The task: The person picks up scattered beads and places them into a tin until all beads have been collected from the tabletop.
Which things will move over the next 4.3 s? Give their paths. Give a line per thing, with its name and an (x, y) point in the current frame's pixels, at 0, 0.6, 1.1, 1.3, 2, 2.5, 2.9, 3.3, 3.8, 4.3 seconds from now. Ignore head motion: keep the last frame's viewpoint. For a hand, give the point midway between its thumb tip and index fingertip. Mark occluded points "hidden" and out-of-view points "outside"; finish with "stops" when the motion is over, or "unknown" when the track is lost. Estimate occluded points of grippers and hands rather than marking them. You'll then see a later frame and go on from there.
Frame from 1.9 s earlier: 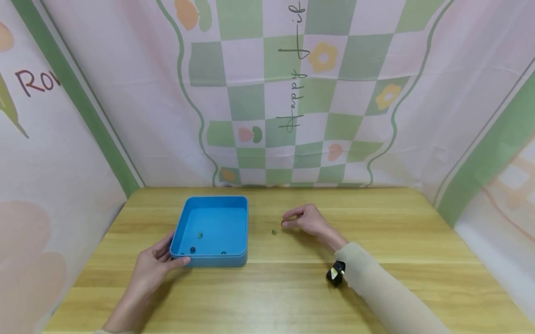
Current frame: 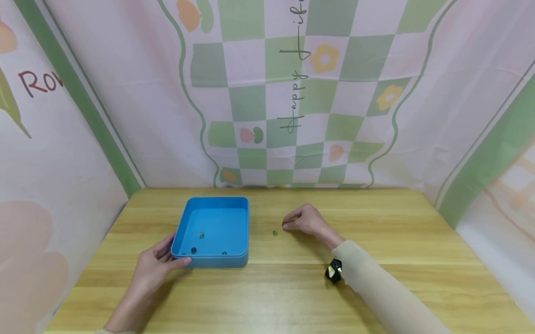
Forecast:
dark red bead: (283, 224) (282, 222) (277, 220) (276, 219) (265, 216) (256, 214) (249, 214) (241, 214) (229, 215) (224, 215)
right hand: (295, 224) (294, 221) (290, 219) (288, 218) (276, 216) (268, 214) (260, 214) (252, 214) (241, 215) (235, 215)

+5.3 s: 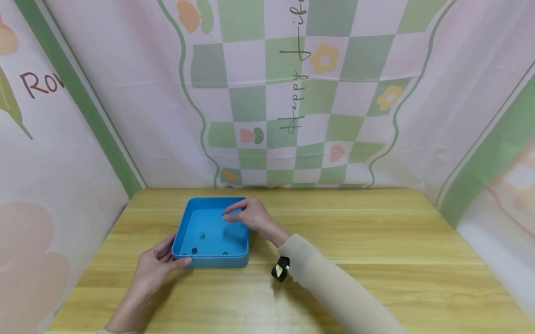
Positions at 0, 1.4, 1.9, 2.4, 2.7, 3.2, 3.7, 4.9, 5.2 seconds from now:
dark red bead: (223, 216) (202, 249) stops
right hand: (235, 215) (259, 210) (271, 213) (279, 216) (282, 219) (285, 225) (285, 228) stops

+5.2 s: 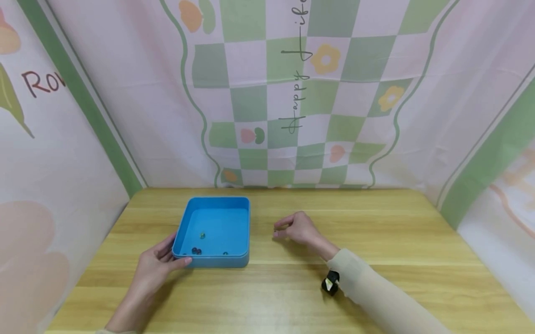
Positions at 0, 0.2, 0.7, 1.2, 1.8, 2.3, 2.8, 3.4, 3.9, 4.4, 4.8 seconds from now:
green bead: (276, 232) (276, 232) (276, 231) (276, 233) (275, 232) (272, 230) (269, 229) (265, 230) (263, 227) (260, 221) (255, 217)
right hand: (285, 232) (285, 232) (286, 232) (286, 233) (286, 233) (283, 232) (280, 229) (276, 230) (275, 228) (271, 221) (266, 218)

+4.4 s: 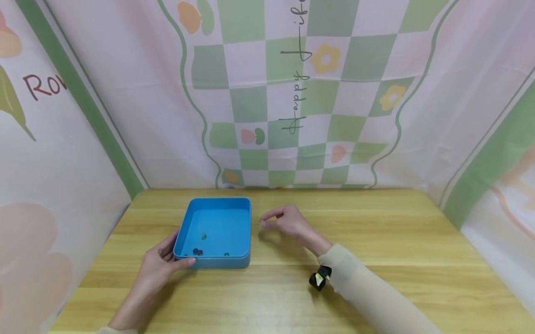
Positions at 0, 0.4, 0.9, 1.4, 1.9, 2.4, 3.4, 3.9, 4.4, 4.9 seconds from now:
green bead: (261, 222) (256, 218) (249, 215) (242, 213) (235, 211) (227, 210) (212, 213) (209, 214) stops
right hand: (272, 222) (267, 218) (258, 216) (252, 214) (246, 212) (237, 212) (222, 214) stops

